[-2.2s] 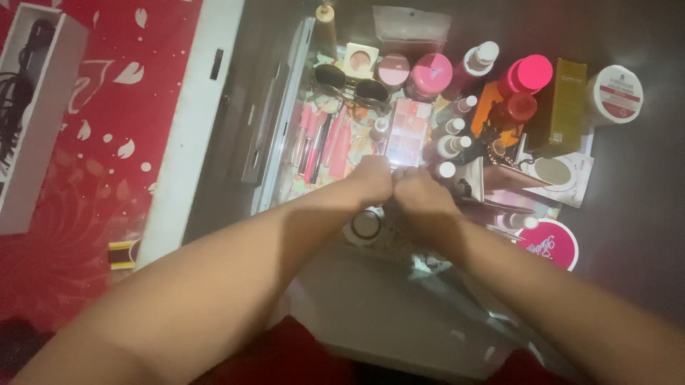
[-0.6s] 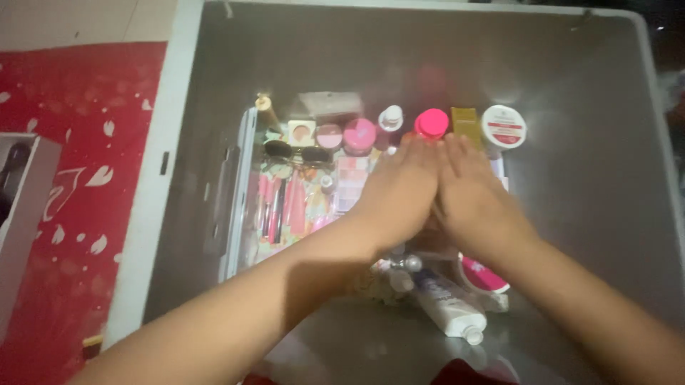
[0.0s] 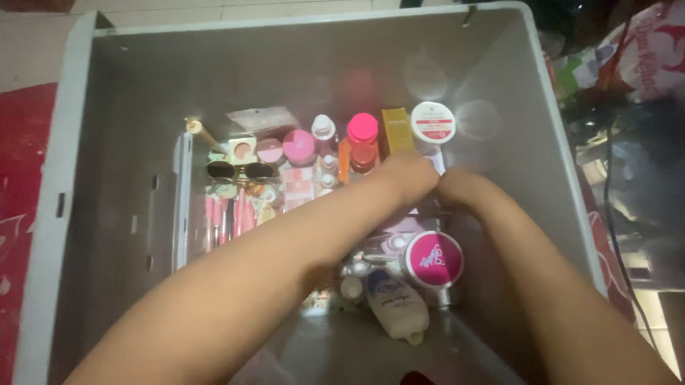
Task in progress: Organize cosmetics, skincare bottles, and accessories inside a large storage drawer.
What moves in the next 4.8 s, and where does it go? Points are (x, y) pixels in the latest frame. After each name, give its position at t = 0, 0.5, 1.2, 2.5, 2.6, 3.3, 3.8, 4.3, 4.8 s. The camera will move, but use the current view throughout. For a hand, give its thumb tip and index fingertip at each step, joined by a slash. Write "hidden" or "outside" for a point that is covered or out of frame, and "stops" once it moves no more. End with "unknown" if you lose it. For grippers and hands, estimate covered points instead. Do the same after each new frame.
left hand: (419, 185)/(421, 184) (414, 188)/(418, 178) (405, 190)/(407, 181) (408, 162)/(386, 135) (407, 164)/(405, 150) (415, 161)/(416, 149) (384, 163)/(389, 124) (318, 186)/(313, 139) (270, 214)/(259, 171)
right hand: (436, 198)/(441, 197) (417, 192)/(418, 190) (427, 189)/(421, 187) (401, 171)/(399, 147) (400, 169)/(400, 148) (400, 161)/(409, 134) (389, 172)/(402, 125) (323, 198)/(327, 141) (267, 220)/(260, 174)

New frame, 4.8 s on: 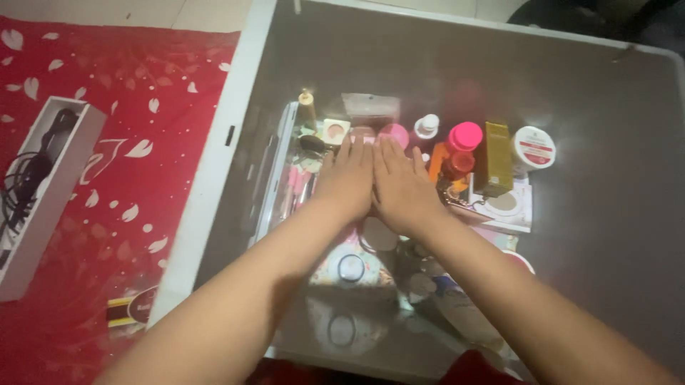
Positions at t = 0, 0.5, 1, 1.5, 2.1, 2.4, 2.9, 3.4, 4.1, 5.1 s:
left hand: (368, 185)/(366, 143) (358, 234)/(358, 232) (381, 232)/(368, 231) (378, 224)/(370, 228) (374, 232)/(370, 232) (371, 230)/(368, 233) (370, 225)/(368, 230) (359, 230)/(359, 233) (350, 174)/(355, 159) (392, 191)/(403, 179)
right hand: (374, 188)/(377, 144) (382, 228)/(387, 223) (381, 231)/(384, 233) (380, 232)/(380, 235) (387, 234)/(388, 236) (381, 230)/(382, 228) (385, 225)/(387, 233) (390, 221)/(390, 232) (412, 176)/(419, 156) (407, 189)/(422, 183)

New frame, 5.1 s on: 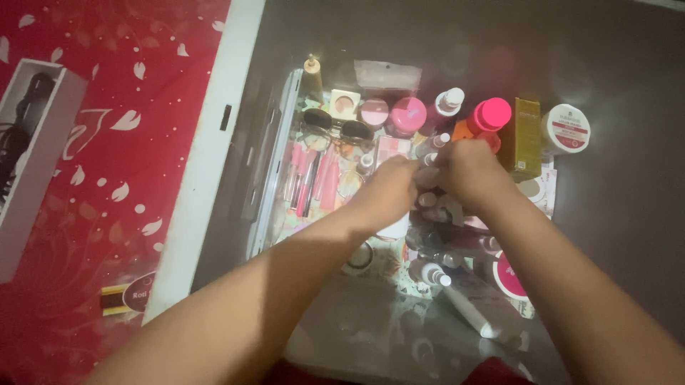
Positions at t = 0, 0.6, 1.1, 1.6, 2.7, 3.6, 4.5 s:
left hand: (409, 184)/(421, 169) (422, 195)/(436, 169) (423, 197)/(444, 170) (423, 197)/(440, 169) (426, 200)/(445, 169) (427, 201)/(445, 171) (429, 200)/(438, 179)
right hand: (425, 181)/(441, 174) (438, 177)/(439, 165) (430, 181)/(443, 171) (433, 181)/(441, 171) (430, 187)/(442, 172) stops

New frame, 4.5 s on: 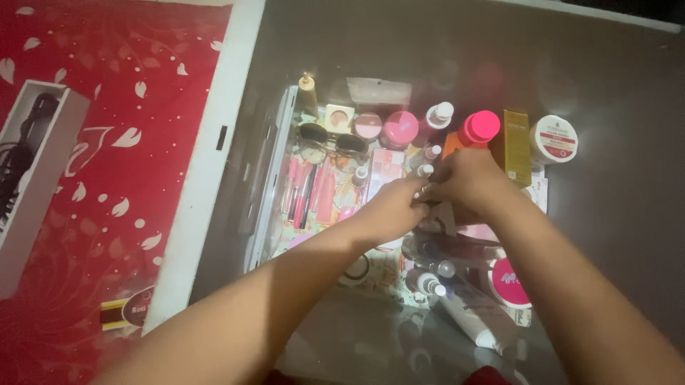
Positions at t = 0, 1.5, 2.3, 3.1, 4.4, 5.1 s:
beaded bracelet: (424, 190) (477, 203) (479, 204) (478, 204) (483, 203) (485, 198)
left hand: (424, 208)/(433, 188) (473, 215)/(477, 216) (472, 217)/(474, 219) (465, 219)/(468, 220) (473, 218)/(475, 217) (458, 163)/(451, 158)
right hand: (428, 196)/(438, 182) (489, 231)/(489, 224) (492, 231)/(492, 226) (491, 228)/(492, 224) (494, 235)/(512, 231) (502, 209)/(502, 198)

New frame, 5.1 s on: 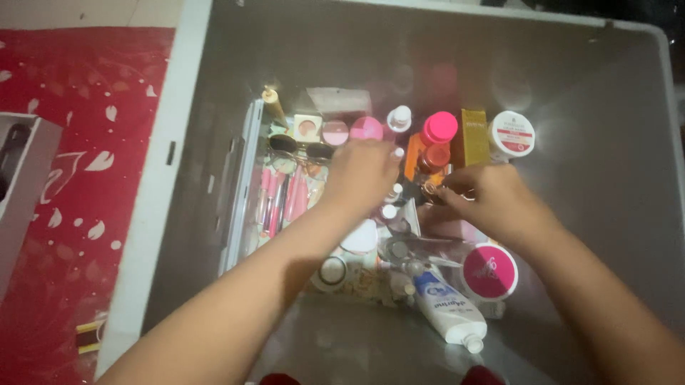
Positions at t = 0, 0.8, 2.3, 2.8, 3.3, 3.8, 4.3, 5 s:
white plastic zip pouch: (339, 103) (339, 103) (372, 109) (433, 159) (430, 157) (431, 159) (424, 145) (437, 136)
nail art packet: hidden hidden (392, 79) (428, 122) (425, 117) (422, 111) (431, 112) (456, 91)
left hand: (397, 158)/(392, 153) (395, 128)/(399, 108) (359, 120)/(334, 115) (413, 131)/(404, 146) (406, 135)/(394, 133) (411, 130)/(395, 148) (410, 135)/(424, 136) (407, 136)/(397, 137)
right hand: (441, 198)/(445, 189) (396, 120)/(405, 106) (408, 84)/(410, 82) (452, 145)/(442, 149) (452, 137)/(447, 134) (457, 137)/(454, 151) (434, 145)/(409, 140) (449, 150)/(444, 137)

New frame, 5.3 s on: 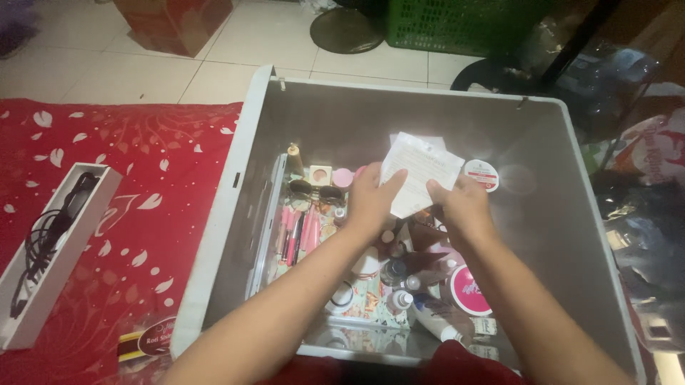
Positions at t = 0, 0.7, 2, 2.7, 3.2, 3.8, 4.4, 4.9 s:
white plastic zip pouch: (420, 174) (423, 178) (428, 188) (445, 171) (421, 181) (434, 178) (439, 185) (421, 192)
nail art packet: (424, 145) (429, 157) (414, 153) (381, 151) (399, 143) (386, 154) (408, 158) (416, 163)
left hand: (403, 173)/(398, 174) (420, 206)/(416, 184) (394, 172)/(379, 169) (372, 169)/(363, 156) (396, 176)/(383, 167) (384, 169)/(371, 162) (388, 169)/(388, 163) (396, 175)/(385, 165)
right hand: (430, 182)/(426, 176) (412, 179)/(404, 177) (436, 182)/(431, 172) (461, 169)/(460, 161) (432, 179)/(426, 165) (442, 181)/(437, 178) (449, 175)/(441, 172) (437, 173)/(427, 173)

